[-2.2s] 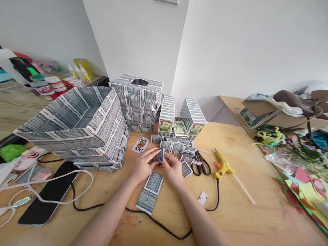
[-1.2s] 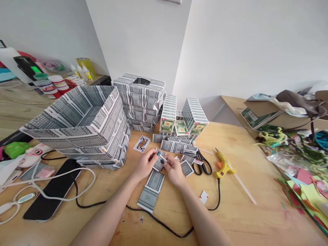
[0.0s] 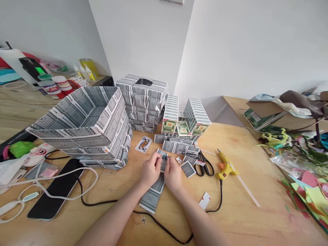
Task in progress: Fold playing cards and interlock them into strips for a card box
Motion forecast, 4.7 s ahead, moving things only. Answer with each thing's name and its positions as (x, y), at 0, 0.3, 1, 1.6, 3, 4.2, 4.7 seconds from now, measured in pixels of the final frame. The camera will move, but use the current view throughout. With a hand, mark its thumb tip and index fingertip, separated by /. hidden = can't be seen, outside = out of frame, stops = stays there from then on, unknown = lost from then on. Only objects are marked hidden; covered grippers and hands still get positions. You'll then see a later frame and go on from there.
folded grey playing card: (163, 161) (165, 159) (160, 160) (160, 161) (151, 155) (150, 158) (151, 161)
playing card with court figure: (143, 144) (143, 144) (146, 143) (159, 145) (172, 153) (167, 157) (163, 162)
left hand: (161, 159)/(162, 160) (149, 150)/(151, 147) (146, 151)/(147, 143) (151, 153)/(155, 151) (154, 152)/(153, 146) (146, 148)/(154, 151) (148, 150)/(155, 153)
right hand: (167, 160)/(164, 164) (174, 157)/(170, 157) (169, 160)/(165, 159) (176, 155)/(168, 155) (177, 154)/(180, 154) (172, 156)/(170, 152) (171, 159)/(166, 156)

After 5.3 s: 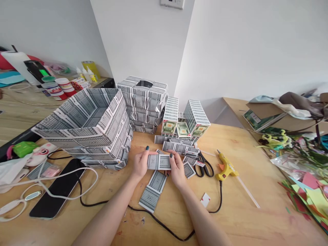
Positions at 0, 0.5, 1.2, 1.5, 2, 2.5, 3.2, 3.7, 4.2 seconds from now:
folded grey playing card: (152, 162) (146, 154) (147, 153) (148, 156) (146, 161) (145, 162) stops
playing card with court figure: (164, 162) (155, 148) (155, 148) (156, 152) (156, 158) (156, 161) (155, 163) stops
folded grey playing card: hidden (161, 158) (166, 153) (166, 155) (166, 161) (166, 163) stops
left hand: (148, 149)/(156, 154) (139, 146)/(146, 146) (145, 148)/(145, 146) (147, 149)/(149, 148) (150, 153)/(152, 152) (150, 153)/(151, 152) (151, 153)/(152, 155) stops
right hand: (171, 157)/(167, 153) (161, 165)/(165, 152) (167, 161)/(172, 148) (167, 162)/(169, 149) (161, 167)/(163, 152) (161, 170)/(162, 156) (162, 172)/(162, 158) stops

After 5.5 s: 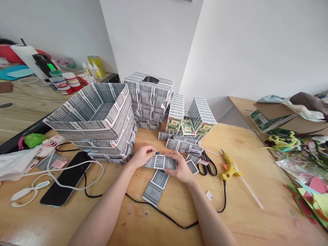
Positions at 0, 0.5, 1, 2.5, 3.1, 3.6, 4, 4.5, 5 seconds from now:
folded grey playing card: (150, 161) (152, 161) (153, 161) (155, 163) (157, 163) (156, 156) (159, 156) (160, 156) (152, 146)
folded grey playing card: (170, 163) (170, 163) (169, 163) (168, 164) (168, 165) (168, 161) (169, 159) (169, 159) (163, 146)
left hand: (157, 153)/(157, 155) (158, 153)/(158, 155) (158, 152)/(159, 152) (160, 152)/(161, 151) (161, 152)/(161, 151) (156, 145)/(159, 146) (160, 149)/(159, 151) (161, 149)/(160, 151) (148, 140)/(150, 141)
right hand: (164, 171)/(163, 155) (164, 171)/(163, 156) (164, 171)/(162, 156) (162, 172)/(162, 156) (162, 172)/(162, 157) (162, 167)/(165, 153) (163, 167)/(166, 151) (163, 164)/(167, 152) (157, 197)/(151, 174)

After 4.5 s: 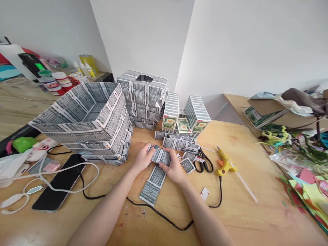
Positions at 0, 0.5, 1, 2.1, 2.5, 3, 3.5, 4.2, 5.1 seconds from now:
folded grey playing card: (156, 155) (148, 145) (145, 145) (149, 147) (146, 153) stops
folded grey playing card: (166, 158) (159, 145) (156, 143) (159, 147) (155, 153) hidden hidden (156, 151) (156, 151)
strip of interlocked grey cards: (153, 184) (151, 187) (150, 178) (164, 160) (171, 155) stops
green playing card pack: (183, 126) (183, 126) (183, 126) (183, 126) (183, 125) (165, 156) (162, 160) (164, 168) (158, 161)
left hand: (157, 148)/(157, 150) (144, 139)/(146, 141) (140, 139)/(142, 141) (146, 145)/(146, 143) (147, 148)/(149, 147) (151, 150)/(158, 141) (163, 159)/(160, 153) (166, 168)/(163, 163) (158, 161)/(155, 155)
right hand: (160, 163)/(163, 151) (154, 196)/(147, 174) (148, 179)/(149, 168) (179, 153)/(178, 150) (184, 130)/(184, 137) (176, 158)/(176, 164) (172, 167)/(168, 158) (172, 162)/(169, 165) (170, 167)/(167, 162)

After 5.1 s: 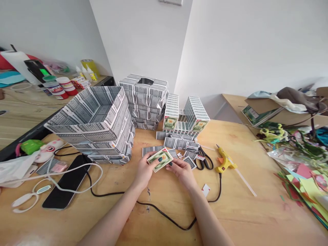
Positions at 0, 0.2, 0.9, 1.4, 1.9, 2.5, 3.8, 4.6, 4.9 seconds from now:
left hand: (161, 159)/(157, 154) (161, 160)/(158, 154) (162, 160)/(160, 157) (162, 160)/(162, 158) (161, 160)/(162, 157) (162, 161)/(163, 159) (160, 158)/(155, 151) stops
right hand: (172, 164)/(169, 160) (173, 163)/(170, 164) (171, 165)/(169, 164) (173, 164)/(171, 166) (174, 163)/(172, 165) (173, 163)/(171, 166) (176, 165)/(175, 168) (168, 171)/(171, 174) (170, 174)/(168, 179)

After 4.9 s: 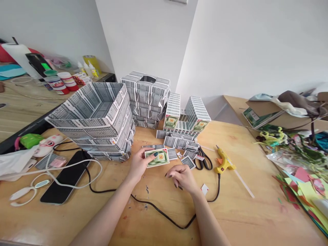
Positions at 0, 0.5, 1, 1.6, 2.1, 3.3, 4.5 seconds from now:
green playing card pack: (157, 158) (162, 164) stops
left hand: (158, 155)/(154, 150) (162, 160)/(160, 156) stops
right hand: (169, 172)/(167, 178) (169, 166)/(167, 166) (172, 163)/(170, 167) (167, 178)/(170, 155) (168, 176)/(171, 157) (171, 178)/(170, 165) (172, 165)/(172, 170)

